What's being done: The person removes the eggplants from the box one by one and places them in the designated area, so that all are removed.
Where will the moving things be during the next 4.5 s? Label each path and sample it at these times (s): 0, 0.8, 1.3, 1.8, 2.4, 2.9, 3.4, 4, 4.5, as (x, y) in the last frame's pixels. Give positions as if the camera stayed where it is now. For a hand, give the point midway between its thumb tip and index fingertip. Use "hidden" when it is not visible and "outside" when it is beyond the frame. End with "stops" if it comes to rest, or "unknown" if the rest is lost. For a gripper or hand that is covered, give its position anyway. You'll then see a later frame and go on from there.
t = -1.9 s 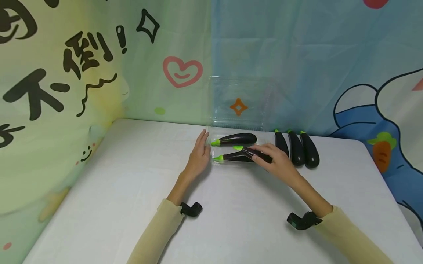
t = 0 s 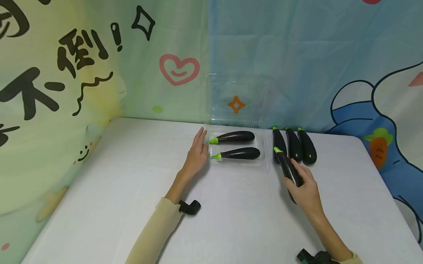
dark purple eggplant with green stem: (289, 169) (289, 176) (286, 183) (286, 188) (283, 188) stops
right hand: (290, 167) (292, 172) (288, 180) (289, 183) (286, 182) (285, 181) (283, 180) (281, 179) (282, 173)

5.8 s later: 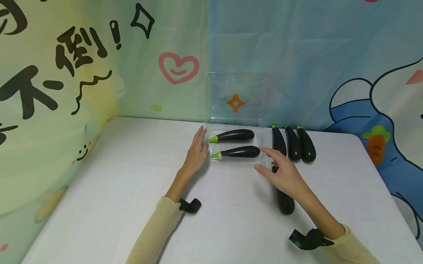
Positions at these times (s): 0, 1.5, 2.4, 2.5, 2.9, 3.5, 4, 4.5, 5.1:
dark purple eggplant with green stem: (238, 152) (238, 152) (237, 152) (236, 151) (236, 152) (236, 150) (235, 150) (235, 150) (240, 144)
right hand: (261, 156) (235, 148) (237, 148) (237, 148) (236, 148) (233, 151) (232, 148) (232, 147) (240, 139)

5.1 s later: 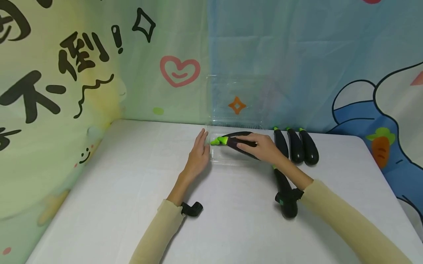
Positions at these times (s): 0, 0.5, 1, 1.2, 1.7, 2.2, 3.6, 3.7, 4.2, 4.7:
dark purple eggplant with green stem: (242, 146) (269, 165) (293, 175) (296, 175) (303, 176) (307, 178) (317, 185) (317, 185) (316, 189) (312, 190)
right hand: (241, 142) (270, 159) (291, 169) (294, 170) (301, 171) (302, 171) (314, 170) (313, 170) (310, 171) (307, 175)

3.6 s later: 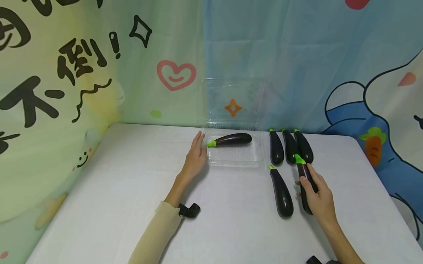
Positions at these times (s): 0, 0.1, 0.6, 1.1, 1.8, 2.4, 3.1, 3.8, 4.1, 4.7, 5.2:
dark purple eggplant with green stem: (306, 180) (306, 180) (305, 184) (301, 185) (298, 187) (297, 188) (294, 197) stops
right hand: (308, 169) (308, 169) (305, 171) (302, 174) (298, 175) (296, 175) (298, 170) (290, 169) (286, 169) (268, 164) (253, 152)

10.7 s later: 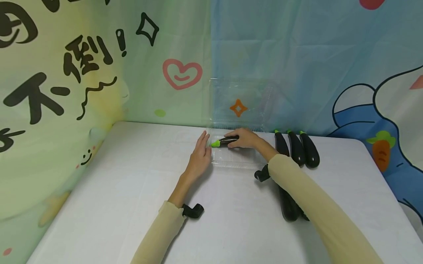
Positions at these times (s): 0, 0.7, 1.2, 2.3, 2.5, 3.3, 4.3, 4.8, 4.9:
dark purple eggplant with green stem: (233, 139) (234, 139) (234, 140) (235, 139) (235, 137) (240, 134) (256, 141) (280, 147) (284, 149)
right hand: (230, 140) (230, 140) (231, 140) (232, 139) (233, 138) (237, 133) (259, 140) (282, 145) (286, 146)

